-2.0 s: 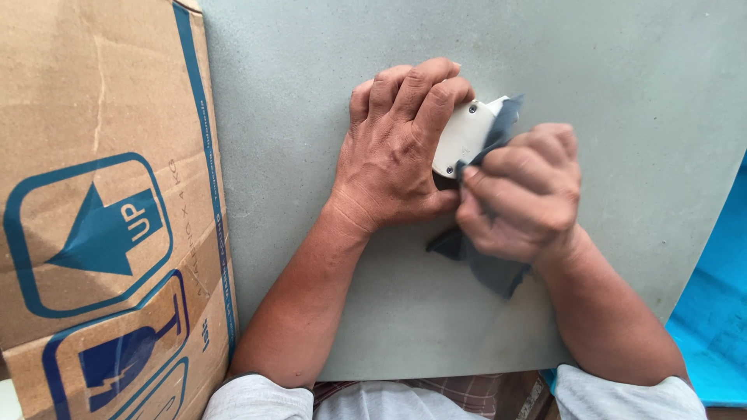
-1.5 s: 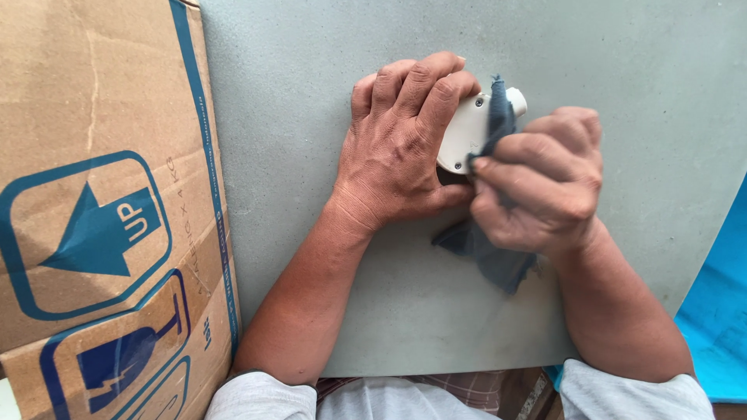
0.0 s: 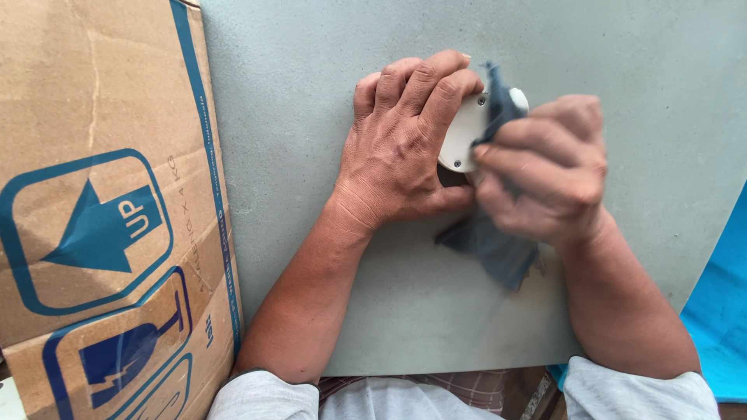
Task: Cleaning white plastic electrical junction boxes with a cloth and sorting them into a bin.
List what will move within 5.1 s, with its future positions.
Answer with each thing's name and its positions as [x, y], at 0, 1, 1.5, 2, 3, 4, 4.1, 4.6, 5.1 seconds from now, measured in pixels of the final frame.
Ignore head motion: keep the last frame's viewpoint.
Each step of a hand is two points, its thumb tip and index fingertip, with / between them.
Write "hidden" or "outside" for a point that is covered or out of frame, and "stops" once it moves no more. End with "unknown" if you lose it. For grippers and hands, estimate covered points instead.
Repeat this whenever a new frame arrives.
white plastic junction box: [472, 131] [470, 123] [473, 124] [473, 125] [478, 135] [477, 114] [470, 110] stops
left hand: [479, 187]/[475, 90] [473, 158]/[476, 72] [466, 166]/[478, 74] [484, 176]/[478, 84] [475, 192]/[491, 83] [485, 165]/[483, 75] [485, 156]/[486, 64] [466, 154]/[490, 67] [467, 160]/[492, 72]
right hand: [477, 157]/[478, 159] [484, 156]/[481, 139] [467, 174]/[470, 164] [490, 140]/[493, 134] [480, 150]/[478, 137] [510, 155]/[504, 145] [500, 159]/[497, 153] [507, 141]/[499, 141] [496, 160]/[489, 157]

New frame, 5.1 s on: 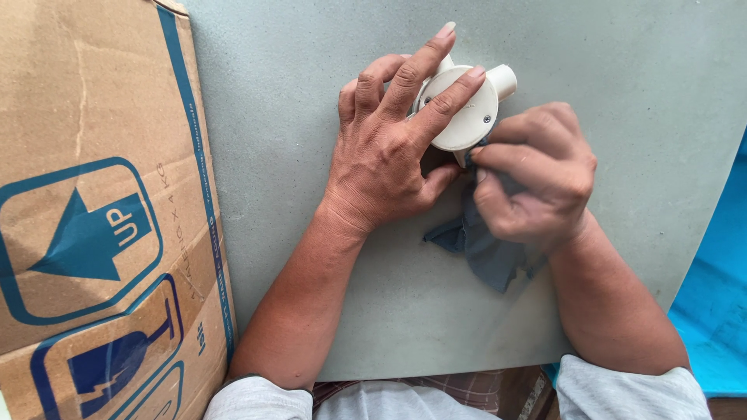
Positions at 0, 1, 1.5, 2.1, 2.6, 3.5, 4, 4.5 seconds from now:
white plastic junction box: [459, 108] [460, 106] [460, 107] [460, 112] [464, 113] [471, 88] stops
dark blue cloth: [488, 231] [507, 216] [495, 225] [495, 225] [498, 220] [493, 227] [492, 230] [491, 219]
left hand: [456, 162]/[478, 76] [458, 158]/[470, 73] [451, 145]/[465, 69] [454, 152]/[459, 87] [460, 151]/[463, 85] [457, 151]/[459, 60] [456, 152]/[463, 57] [462, 146]/[457, 58]
right hand: [484, 161]/[477, 159] [509, 148]/[510, 148] [486, 153]/[493, 155] [488, 146]/[497, 145] [508, 150]/[509, 153] [484, 150]/[494, 145] [490, 164]/[492, 168] [498, 148]/[499, 139]

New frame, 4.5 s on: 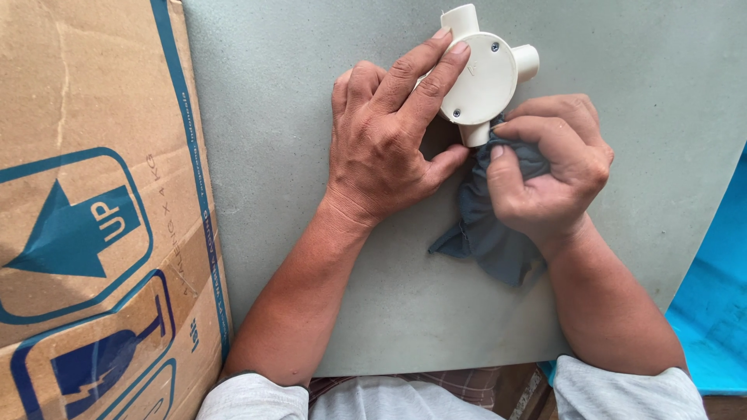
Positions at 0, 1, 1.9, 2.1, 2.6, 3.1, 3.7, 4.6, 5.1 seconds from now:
white plastic junction box: [477, 78] [453, 94] [455, 100] [458, 103] [458, 104] [458, 100] [464, 102] [471, 80] [471, 80]
dark blue cloth: [493, 216] [491, 216] [490, 213] [493, 204] [488, 213] [482, 213] [490, 217] [483, 207] [478, 201]
left hand: [463, 141]/[460, 50] [451, 139]/[473, 83] [455, 148]/[470, 87] [452, 147]/[473, 95] [455, 147]/[473, 92] [453, 144]/[472, 89] [463, 140]/[477, 91] [460, 136]/[477, 61] [461, 143]/[474, 62]
right hand: [500, 143]/[502, 135] [488, 145]/[484, 150] [490, 141]/[501, 137] [506, 133]/[516, 131] [498, 134]/[493, 137] [487, 138]/[495, 141] [505, 149]/[509, 149] [497, 133]/[507, 128] [495, 142]/[516, 145]

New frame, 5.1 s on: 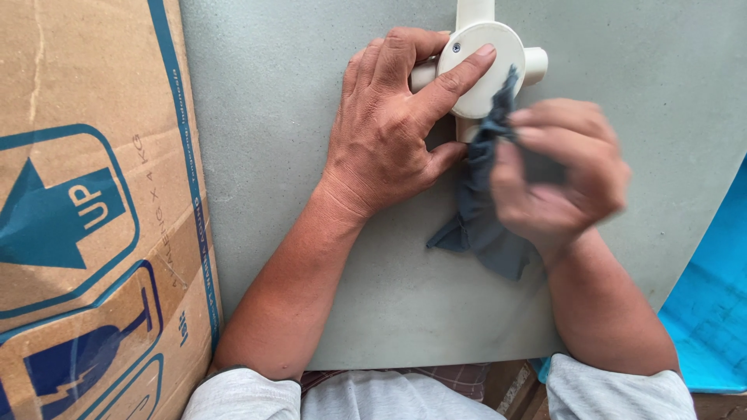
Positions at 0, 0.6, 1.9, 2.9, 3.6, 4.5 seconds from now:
white plastic junction box: [481, 70] [483, 69] [469, 118] [463, 134] [484, 127] [499, 100]
dark blue cloth: [484, 198] [500, 196] [487, 181] [485, 205] [490, 217] [498, 224]
left hand: [466, 136]/[486, 50] [470, 135]/[482, 52] [454, 156]/[481, 43] [461, 158]/[471, 32] [460, 152]/[476, 48] [460, 156]/[475, 73]
right hand: [504, 137]/[528, 141] [543, 144]/[555, 147] [497, 146]/[502, 101] [483, 156]/[467, 118] [518, 161]/[499, 159] [529, 150]/[512, 141]

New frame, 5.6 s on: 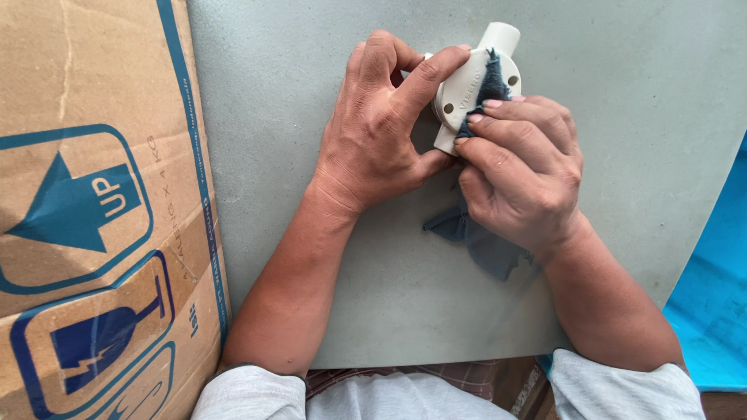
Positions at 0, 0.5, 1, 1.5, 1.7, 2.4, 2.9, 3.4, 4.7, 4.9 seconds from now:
white plastic junction box: [475, 92] [461, 72] [464, 73] [466, 71] [466, 73] [465, 73] [468, 73] stops
dark blue cloth: [481, 222] [480, 215] [476, 219] [475, 218] [482, 198] [476, 219] [472, 217] [483, 227] [491, 217] [491, 193]
left hand: [460, 133]/[459, 49] [453, 131]/[458, 30] [459, 129]/[461, 30] [461, 127]/[464, 28] [464, 132]/[462, 31] [465, 128]/[463, 30] [463, 123]/[465, 30] stops
right hand: [473, 146]/[461, 149] [486, 129]/[472, 125] [475, 137]/[467, 136] [479, 145]/[465, 141] [499, 128]/[505, 134] [480, 136]/[469, 135] [475, 143]/[474, 156] [471, 151]/[469, 157] [487, 140]/[488, 149] [527, 125]/[557, 144]

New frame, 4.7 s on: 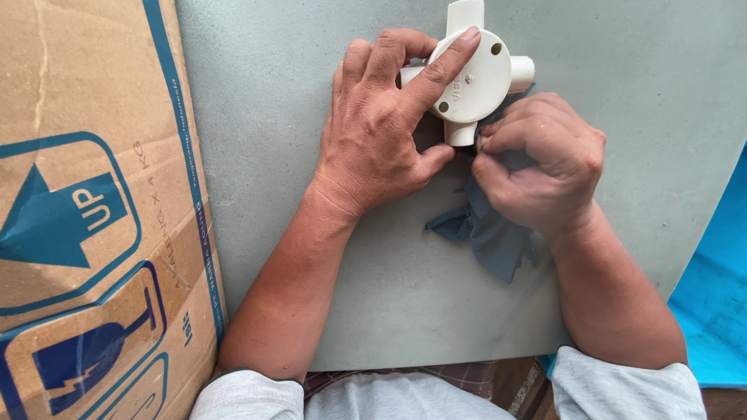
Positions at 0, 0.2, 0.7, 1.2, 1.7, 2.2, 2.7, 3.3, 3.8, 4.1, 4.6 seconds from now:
dark blue cloth: [490, 219] [491, 196] [470, 216] [473, 207] [494, 203] [482, 207] [482, 203] [481, 206] [479, 201] stops
left hand: [453, 137]/[470, 36] [457, 135]/[467, 30] [420, 122]/[461, 33] [433, 128]/[456, 45] [433, 158]/[477, 79] [459, 144]/[466, 58] [458, 136]/[469, 55] [457, 133]/[470, 57] [451, 126]/[462, 66] [448, 125]/[467, 45] [453, 137]/[457, 48]
right hand: [486, 140]/[487, 150] [527, 126]/[559, 146] [461, 138]/[463, 131] [473, 129]/[501, 117] [506, 101]/[526, 110] [489, 153]/[490, 143] [506, 152]/[503, 144] [491, 140]/[482, 131] [483, 127]/[492, 118] [481, 127]/[489, 129] [494, 132]/[533, 93]

